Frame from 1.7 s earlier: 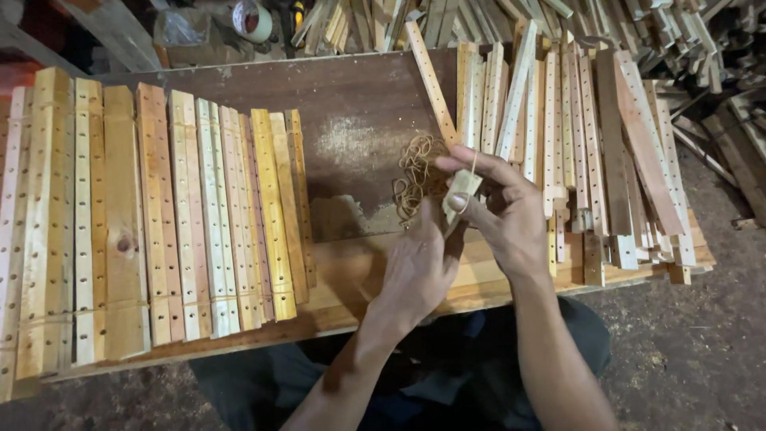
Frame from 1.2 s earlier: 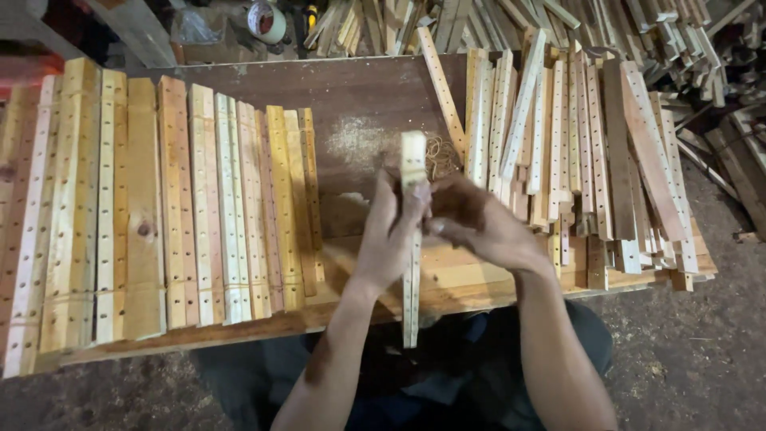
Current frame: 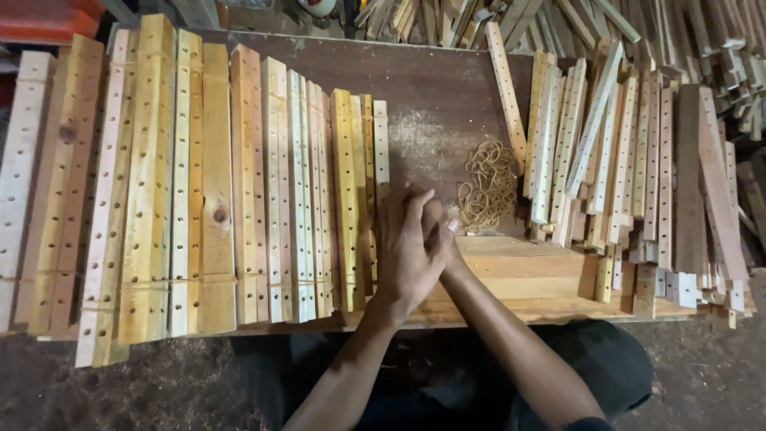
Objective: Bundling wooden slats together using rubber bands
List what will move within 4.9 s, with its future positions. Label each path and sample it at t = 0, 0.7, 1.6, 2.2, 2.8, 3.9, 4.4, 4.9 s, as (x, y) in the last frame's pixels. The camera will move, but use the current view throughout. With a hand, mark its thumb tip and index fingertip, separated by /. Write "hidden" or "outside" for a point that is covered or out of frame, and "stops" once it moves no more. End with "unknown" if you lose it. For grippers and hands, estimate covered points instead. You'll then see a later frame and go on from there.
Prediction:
pale drilled wooden slat bundle: (383, 180) (389, 197) stops
white drilled wooden slat bundle: (546, 144) (546, 144) (546, 144) (611, 139) (635, 152) (601, 135) (592, 126) (603, 140)
tan rubber band: (409, 277) (384, 264) stops
left hand: (453, 231)/(439, 195) (496, 217)/(480, 186) (545, 213)/(537, 192) (577, 247)/(575, 218) (553, 218)/(545, 202) (573, 251)/(555, 215) (571, 245)/(557, 216) (566, 260)/(553, 231)
right hand: (417, 212)/(407, 209) (459, 216)/(451, 205) (573, 204)/(568, 194) (607, 192)/(611, 177) (635, 189)/(631, 181) (592, 197)/(586, 180) stops

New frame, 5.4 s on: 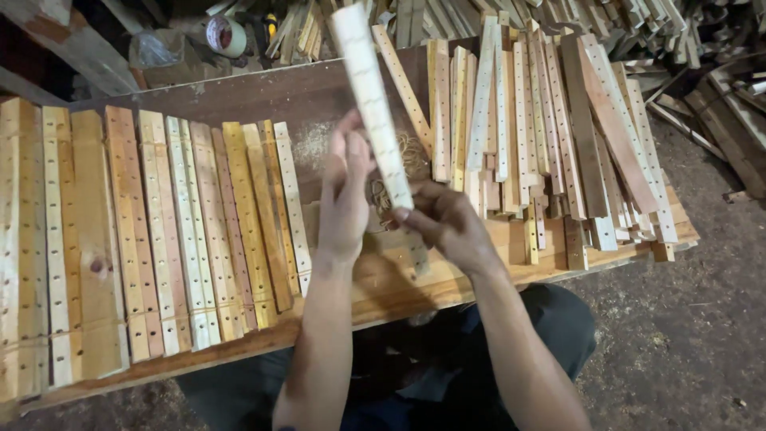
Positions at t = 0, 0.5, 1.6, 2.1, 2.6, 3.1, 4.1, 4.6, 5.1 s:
white drilled wooden slat bundle: (375, 114) (343, 210) (389, 244) (391, 238) (377, 243) (433, 196) (333, 184) (519, 262) (417, 257)
tan rubber band: hidden hidden (420, 165) (425, 181) (401, 188) (453, 178) (257, 174) (474, 356) (388, 350)
left hand: (367, 132)/(376, 105) (319, 148)/(346, 145) (411, 219)/(382, 195) (412, 219)/(402, 188) (376, 192)/(384, 177) (435, 234)/(428, 203) (274, 183)/(267, 160) (423, 291)/(477, 242) (433, 220)/(438, 215)
right hand: (398, 215)/(398, 213) (403, 207)/(399, 189) (430, 171)/(429, 168) (434, 197)/(430, 195) (472, 191)/(448, 202) (442, 187)/(445, 153) (458, 209)/(457, 182) (603, 140)/(584, 121) (439, 182)/(443, 154)

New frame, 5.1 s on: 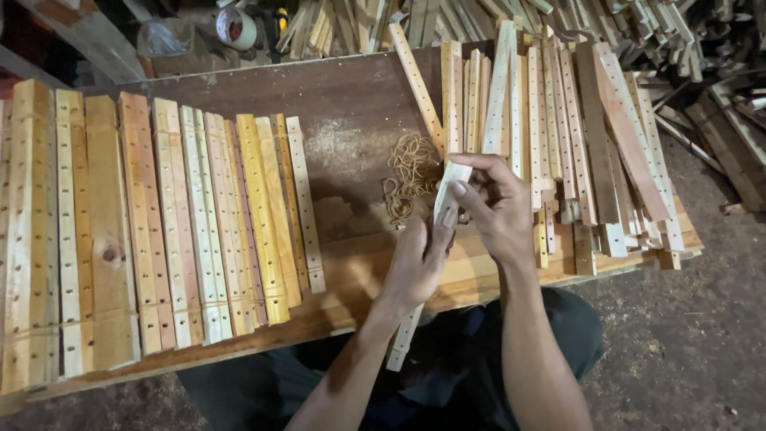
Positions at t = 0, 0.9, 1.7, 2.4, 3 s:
white drilled wooden slat bundle: (429, 257) (378, 255) (411, 239) (415, 234) (405, 255)
tan rubber band: (399, 350) (358, 346) hidden hidden hidden
tan rubber band: hidden (446, 187) (449, 169) (453, 184) (442, 199)
left hand: (446, 221)/(450, 216) (387, 199)/(395, 205) (432, 226)/(429, 215) (432, 235)/(424, 215) (420, 217)/(428, 232)
right hand: (452, 183)/(457, 155) (425, 202)/(424, 204) (466, 174)/(462, 173) (466, 181)/(462, 184) (451, 206)/(444, 210)

